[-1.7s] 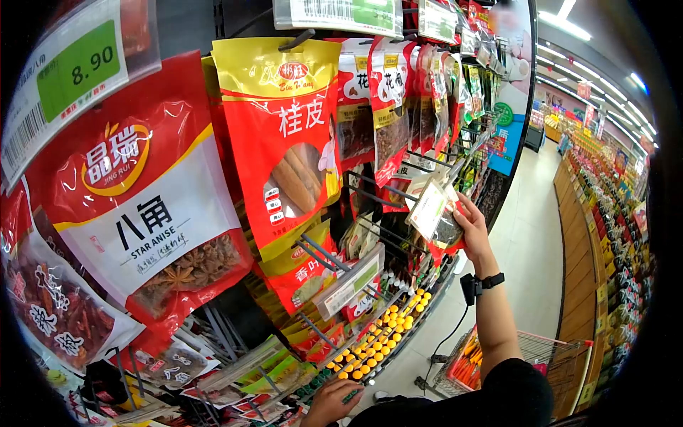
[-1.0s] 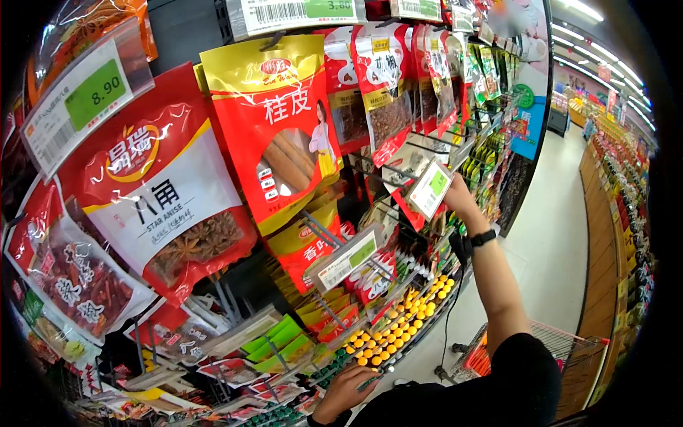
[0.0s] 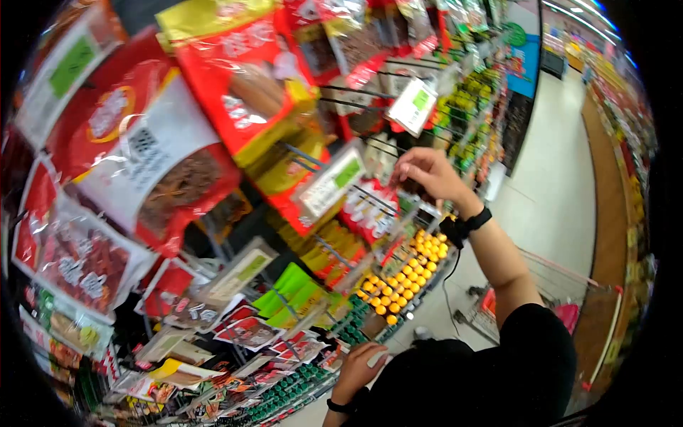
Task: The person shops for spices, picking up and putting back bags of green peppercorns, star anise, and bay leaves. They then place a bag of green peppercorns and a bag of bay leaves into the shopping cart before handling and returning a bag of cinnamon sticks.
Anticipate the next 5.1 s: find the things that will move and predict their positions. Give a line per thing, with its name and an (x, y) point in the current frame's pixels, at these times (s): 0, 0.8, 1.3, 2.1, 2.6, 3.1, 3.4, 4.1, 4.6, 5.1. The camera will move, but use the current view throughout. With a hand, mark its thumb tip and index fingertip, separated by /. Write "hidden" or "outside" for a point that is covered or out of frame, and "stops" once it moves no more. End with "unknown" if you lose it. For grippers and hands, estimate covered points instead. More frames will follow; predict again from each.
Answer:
yellow cinnamon bag: hidden (520, 287) (520, 287) (523, 285) (531, 273) (434, 350) (404, 379) (336, 414) (336, 389) (334, 387)
left hand: (386, 355)/(385, 348) (455, 339)/(457, 331) (505, 329)/(505, 322) (522, 327)/(522, 320) (502, 344)/(501, 335) (390, 349)/(412, 342) (391, 372)/(409, 364) (333, 417)/(342, 394) (354, 403)/(345, 389) (351, 402)/(345, 386)
right hand: (404, 169)/(401, 171) (468, 287)/(467, 287) (502, 277)/(500, 269) (513, 291)/(514, 293) (526, 274)/(520, 274) (466, 312)/(456, 320) (427, 341)/(414, 348) (339, 383)/(333, 387) (356, 391)/(350, 382) (354, 382)/(350, 377)

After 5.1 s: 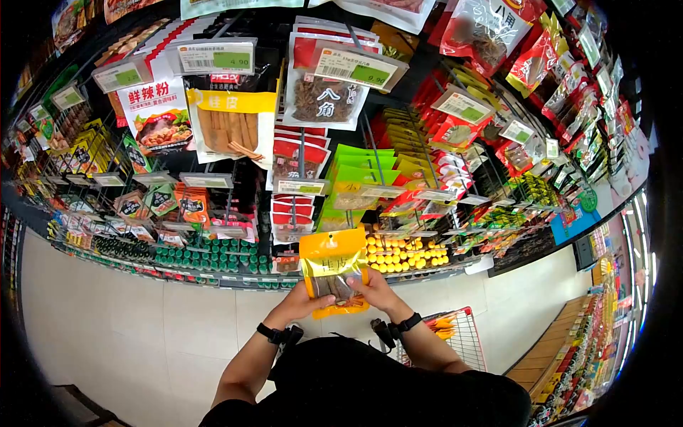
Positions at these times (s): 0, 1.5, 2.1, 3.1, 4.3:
yellow cinnamon bag: (335, 272) (410, 159) (422, 141) (398, 100) (395, 79)
left hand: (334, 299)/(337, 281) (318, 302)/(316, 300) (311, 301)/(310, 300) (290, 305)/(290, 306) (308, 326)/(307, 326)
right hand: (347, 283)/(343, 277) (420, 179)/(424, 165) (434, 157)/(435, 149) (408, 106)/(418, 89) (414, 167)/(408, 158)

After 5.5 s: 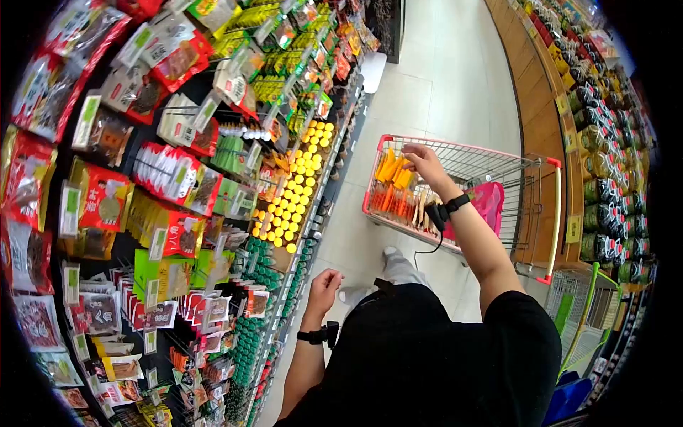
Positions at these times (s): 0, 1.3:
left hand: (341, 275)/(343, 279) (373, 261)/(372, 265)
right hand: (409, 153)/(403, 149) (400, 184)/(402, 171)

